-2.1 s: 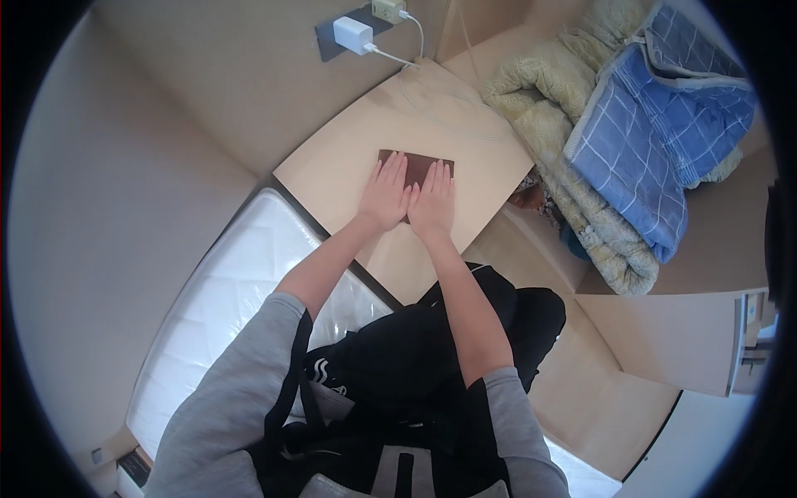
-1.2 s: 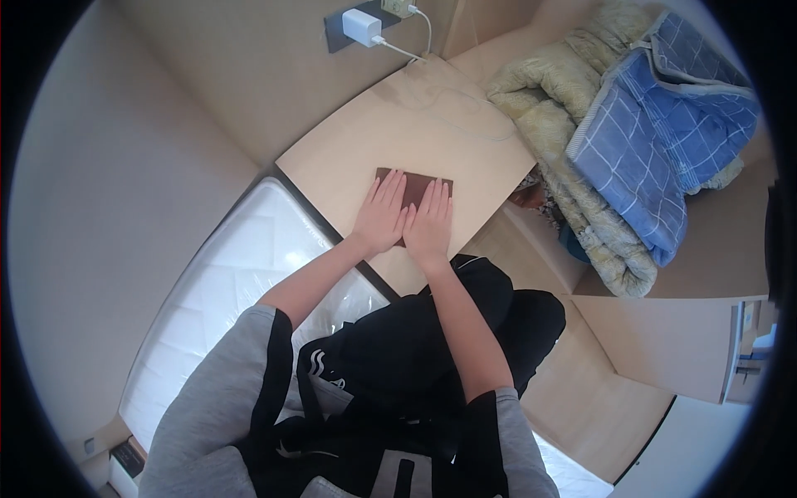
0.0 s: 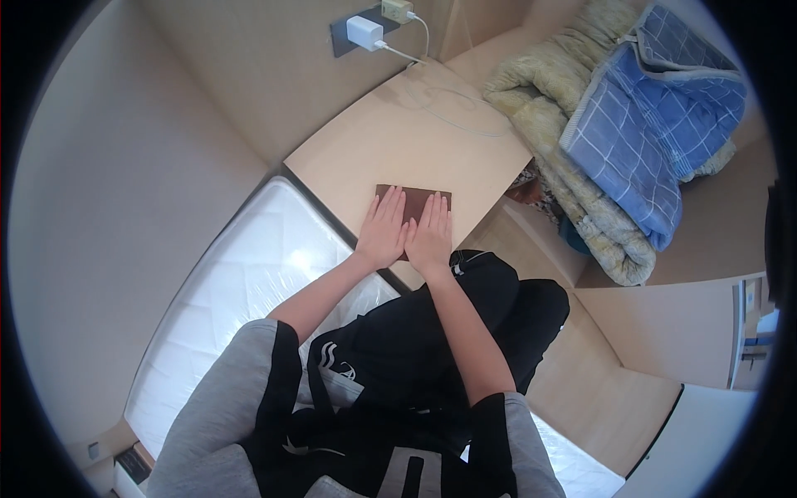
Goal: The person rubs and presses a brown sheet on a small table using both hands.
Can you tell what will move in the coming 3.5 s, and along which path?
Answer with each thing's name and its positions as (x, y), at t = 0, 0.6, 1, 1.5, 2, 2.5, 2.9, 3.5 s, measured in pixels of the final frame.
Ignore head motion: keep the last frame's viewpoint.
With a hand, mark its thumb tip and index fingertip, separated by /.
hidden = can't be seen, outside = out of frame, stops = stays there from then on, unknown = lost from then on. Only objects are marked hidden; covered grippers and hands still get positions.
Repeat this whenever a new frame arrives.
brown square sheet: (411, 223) (415, 187) (412, 215) (409, 224) (410, 215) (403, 256) (410, 215) (400, 254)
left hand: (405, 224)/(399, 192) (411, 188)/(405, 159) (407, 218)/(400, 187) (405, 230)/(402, 194) (406, 218)/(397, 185) (398, 263)/(392, 228) (404, 218)/(399, 185) (398, 261)/(388, 227)
right hand: (412, 219)/(433, 196) (418, 185)/(437, 163) (414, 214)/(433, 189) (410, 225)/(431, 198) (414, 211)/(434, 187) unknown

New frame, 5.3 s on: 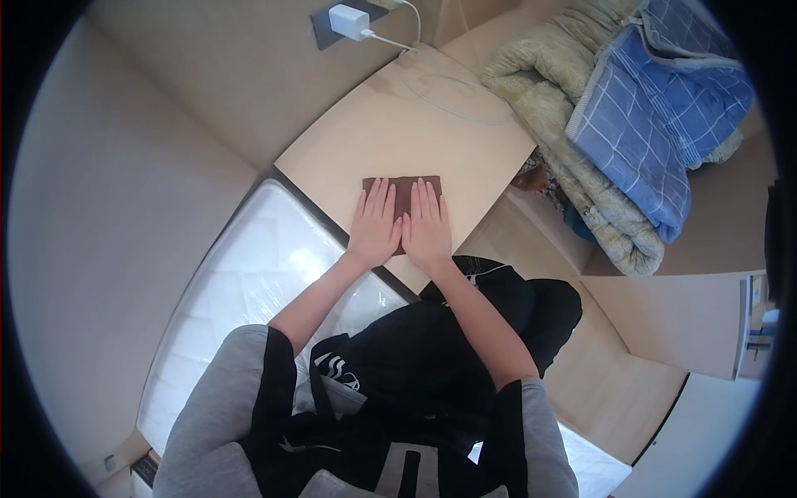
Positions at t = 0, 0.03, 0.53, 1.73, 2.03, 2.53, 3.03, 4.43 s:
brown square sheet: (402, 214) (402, 213) (409, 178) (408, 213) (409, 203) (401, 262) (405, 235) (410, 237)
left hand: (397, 218)/(388, 184) (397, 217)/(389, 184) (406, 181)/(396, 147) (405, 215)/(397, 179) (405, 206)/(394, 171) (396, 270)/(386, 235) (401, 239)/(392, 204) (407, 239)/(399, 205)
right hand: (406, 214)/(417, 184) (406, 214)/(418, 184) (414, 178)/(429, 152) (414, 213)/(430, 185) (414, 203)/(431, 177) (405, 265)/(423, 235) (411, 235)/(429, 207) (417, 231)/(426, 203)

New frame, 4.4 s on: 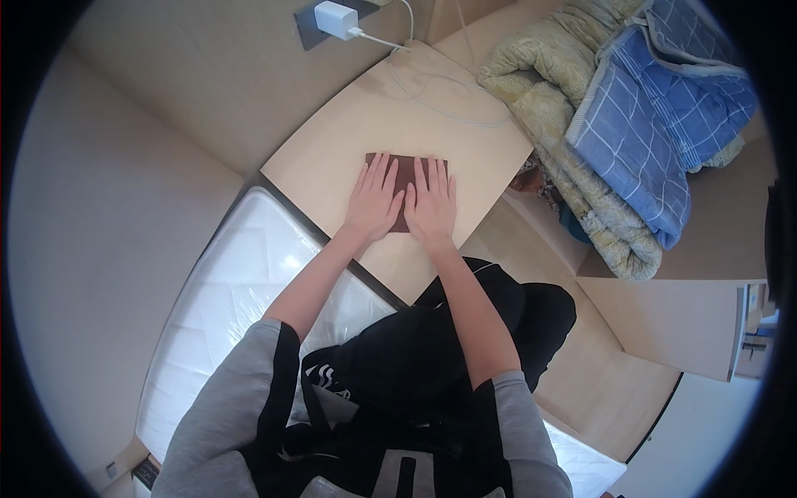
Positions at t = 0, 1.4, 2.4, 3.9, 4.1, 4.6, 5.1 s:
brown square sheet: (403, 192) (408, 187) (412, 218) (419, 221) (423, 203) (424, 203) (412, 266)
left hand: (401, 193)/(392, 159) (402, 187)/(397, 154) (405, 219)/(402, 185) (412, 221)/(411, 187) (417, 204)/(414, 170) (420, 202)/(411, 168) (405, 267)/(399, 231)
right hand: (410, 185)/(419, 157) (413, 183)/(427, 156) (415, 215)/(436, 187) (423, 217)/(446, 191) (429, 200)/(453, 176) (431, 200)/(460, 179) (415, 261)/(446, 242)

